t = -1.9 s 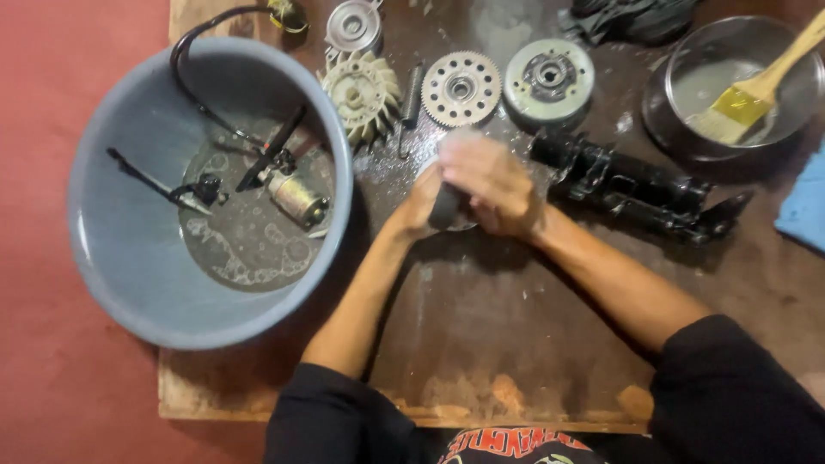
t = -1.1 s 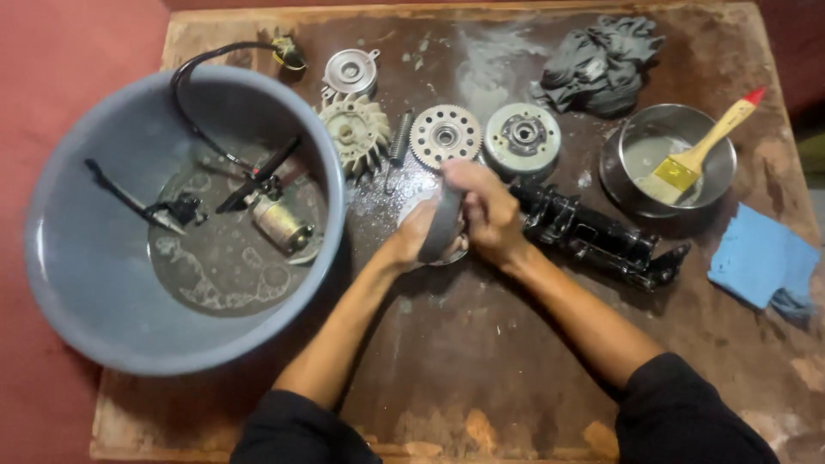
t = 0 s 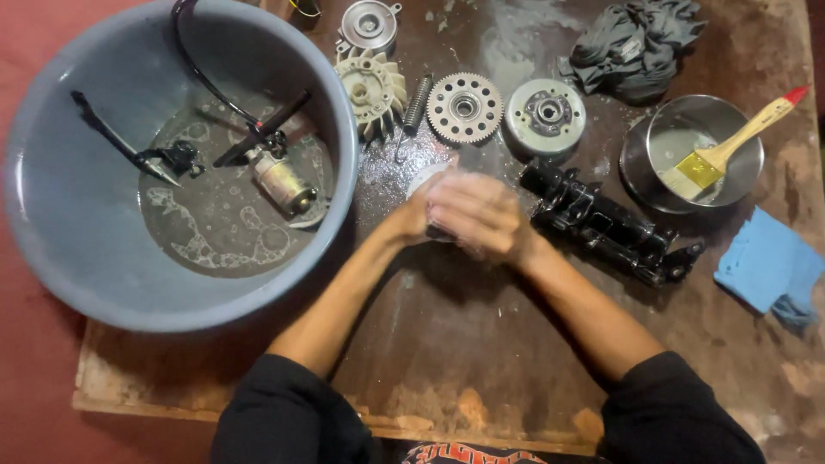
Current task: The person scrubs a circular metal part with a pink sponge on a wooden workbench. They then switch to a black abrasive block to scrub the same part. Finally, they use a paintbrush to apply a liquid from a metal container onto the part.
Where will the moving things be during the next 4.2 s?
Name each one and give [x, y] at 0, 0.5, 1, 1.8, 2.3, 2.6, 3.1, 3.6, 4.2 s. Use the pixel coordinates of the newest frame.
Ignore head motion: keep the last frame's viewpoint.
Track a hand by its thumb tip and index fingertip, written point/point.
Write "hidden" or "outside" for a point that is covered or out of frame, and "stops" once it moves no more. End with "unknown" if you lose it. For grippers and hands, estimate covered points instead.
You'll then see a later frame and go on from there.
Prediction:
curved dark gray brake shoe: [438, 229] [453, 220] [463, 201] [459, 200] [452, 222] [456, 208] [443, 228] [462, 207] [445, 220]
left hand: [449, 166]/[466, 207] [457, 176]/[479, 198] [460, 179]/[478, 208] [465, 180]/[484, 196] [468, 185]/[485, 203] [468, 179]/[479, 205] [462, 182]/[486, 196] [472, 185]/[482, 205] [467, 185]/[486, 189]
right hand: [452, 226]/[436, 205] [478, 220]/[459, 187] [490, 183]/[479, 161] [484, 177]/[471, 155] [479, 208]/[468, 188] [481, 195]/[471, 179] [472, 223]/[458, 211] [496, 192]/[478, 172] [457, 217]/[448, 205]

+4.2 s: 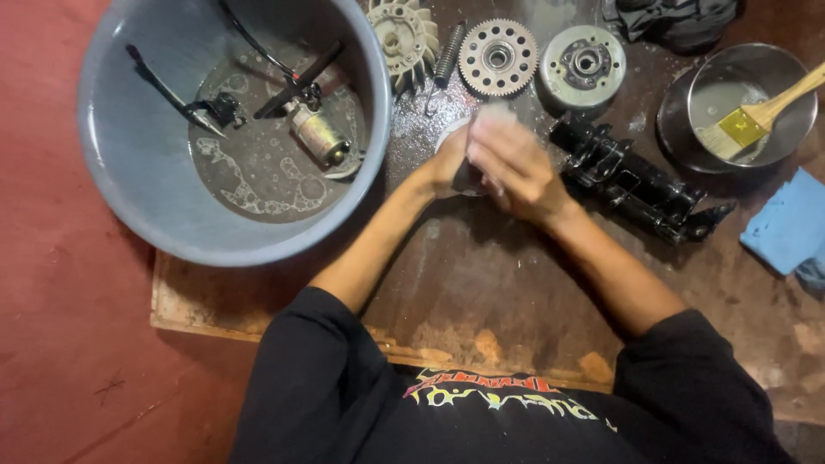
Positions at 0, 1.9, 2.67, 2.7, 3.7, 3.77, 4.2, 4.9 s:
curved dark gray brake shoe: [465, 170] [492, 112] [493, 127] [491, 126] [492, 136] [498, 124] [488, 118] [477, 85]
yellow paintbrush with red tip: [762, 115] [749, 61] [621, 54] [622, 62] [640, 55] [670, 41] [673, 86] [546, 150]
left hand: [490, 132]/[510, 138] [481, 100]/[505, 115] [497, 121]/[493, 161] [494, 119]/[495, 158] [494, 113]/[504, 150] [491, 108]/[503, 150] [477, 94]/[514, 92] [447, 76]/[490, 85]
right hand: [478, 166]/[469, 153] [705, 72]/[693, 70] [583, 57]/[585, 43] [583, 61]/[585, 50] [572, 61]/[573, 59] [587, 44]/[588, 40] [586, 66]/[586, 75] [505, 125]/[506, 133]

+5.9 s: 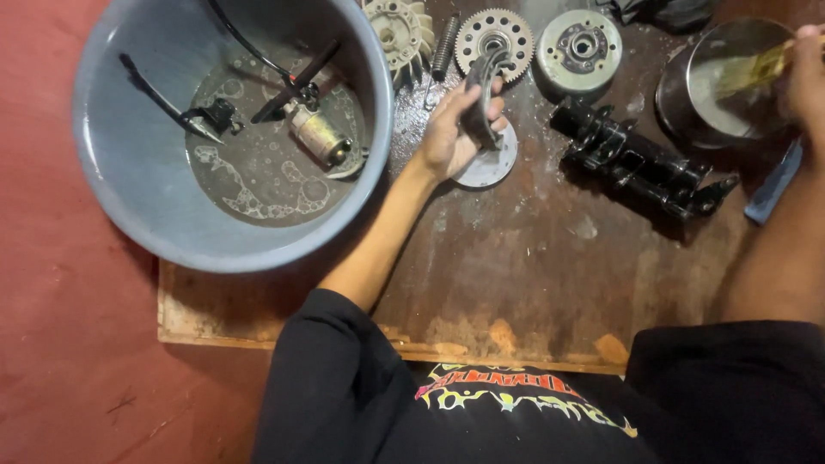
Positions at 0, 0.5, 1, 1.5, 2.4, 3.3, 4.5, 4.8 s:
curved dark gray brake shoe: [480, 98] [492, 98] [495, 96] [497, 96] [492, 97] [493, 90] [509, 104] [507, 113]
small reddish abrasive pad: hidden hidden hidden [737, 52] [779, 52] [561, 23] hidden hidden
yellow paintbrush with red tip: [771, 64] [819, 64] [812, 59] stops
left hand: [469, 83]/[491, 70] [486, 91]/[509, 75] [499, 95]/[511, 84] [496, 91]/[513, 86] [496, 106]/[511, 102] [511, 109]/[508, 77] [512, 116]/[513, 95] [513, 119]/[515, 94]
right hand: [805, 43]/[786, 44] [784, 53]/[784, 52] [714, 64]/[739, 41] [757, 47]/[753, 36] [746, 58]/[755, 37] [571, 30]/[560, 24] [552, 86]/[524, 60] [544, 98]/[519, 77]

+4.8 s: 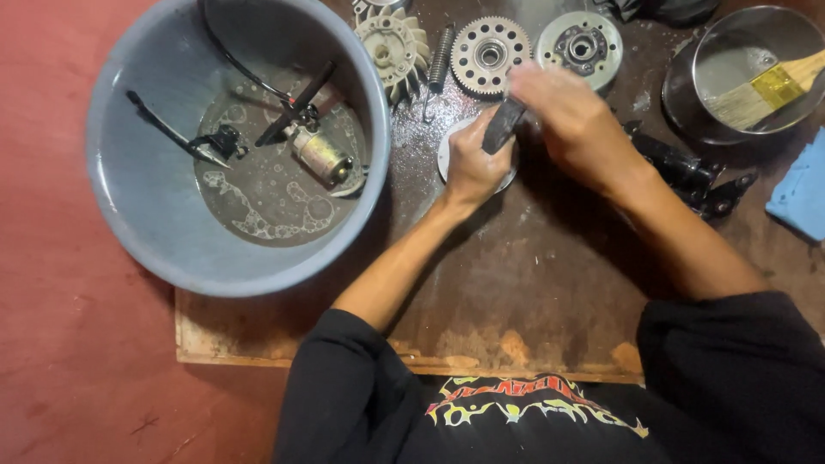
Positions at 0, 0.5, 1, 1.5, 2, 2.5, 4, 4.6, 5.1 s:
left hand: [509, 129]/[510, 104] [507, 126]/[509, 102] [509, 125]/[505, 123] [506, 124]/[505, 108] [507, 124]/[506, 124] [503, 123]/[507, 121] [505, 129]/[502, 139] [505, 126]/[504, 133] [506, 125]/[504, 126]
right hand: [539, 107]/[513, 88] [547, 98]/[517, 72] [527, 116]/[503, 103] [525, 115]/[498, 111] [540, 91]/[513, 71] [526, 111]/[500, 99] [545, 90]/[520, 64] [534, 99]/[509, 81] [530, 121]/[499, 114]

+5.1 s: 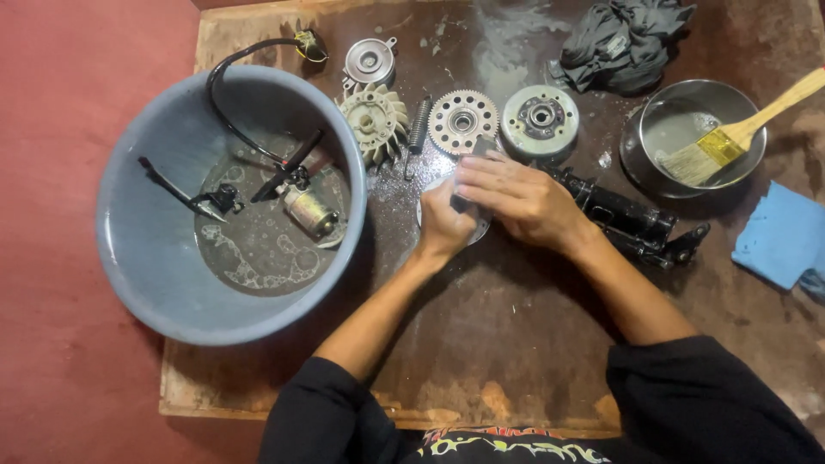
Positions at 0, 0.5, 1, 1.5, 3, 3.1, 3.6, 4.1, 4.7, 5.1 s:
curved dark gray brake shoe: [469, 183] [468, 192] [472, 183] [472, 200] [466, 192] [468, 193] [473, 181] [471, 183] [470, 177] [472, 185]
left hand: [476, 189]/[475, 189] [478, 194]/[476, 188] [482, 194]/[474, 195] [491, 201]/[489, 186] [486, 188]/[483, 187] [480, 186]/[482, 182] [488, 191]/[482, 190] [486, 190]/[481, 187] [481, 187]/[476, 185] [466, 191]/[482, 178]
right hand: [493, 185]/[465, 180] [491, 176]/[468, 162] [488, 171]/[474, 151] [485, 198]/[463, 186] [491, 191]/[462, 175] [492, 198]/[459, 184] [505, 177]/[475, 149] [516, 171]/[475, 150] [508, 167]/[473, 141] [518, 172]/[476, 149]

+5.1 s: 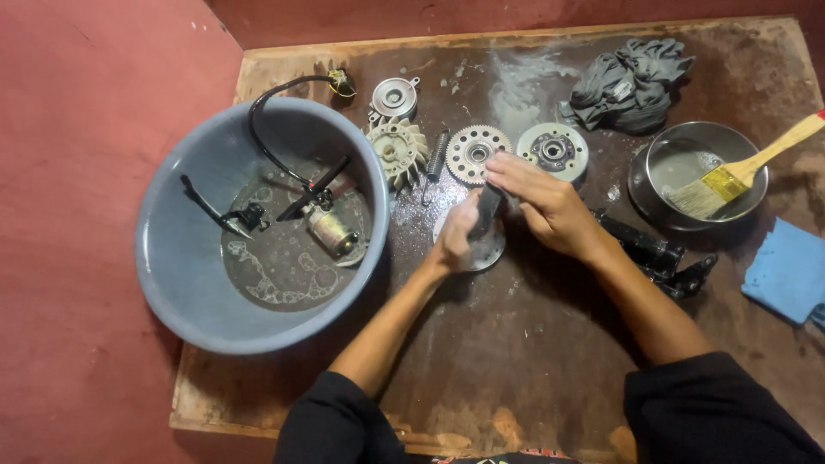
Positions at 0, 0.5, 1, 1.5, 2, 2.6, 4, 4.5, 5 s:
curved dark gray brake shoe: [486, 210] [487, 197] [480, 228] [482, 205] [479, 205] [477, 240] [474, 229] [488, 240] [503, 233]
left hand: [480, 215]/[494, 204] [484, 213]/[491, 201] [482, 212]/[500, 199] [474, 202]/[489, 210] [470, 200]/[491, 208] [480, 206]/[499, 209] [473, 201]/[492, 212] [483, 214]/[503, 209] [493, 230]/[513, 222]
right hand: [530, 197]/[491, 175] [493, 230]/[470, 220] [493, 213]/[471, 188] [482, 254]/[458, 243] [488, 244]/[460, 235] [494, 230]/[465, 212] [489, 220]/[467, 203] [499, 217]/[484, 215] [516, 199]/[495, 194]

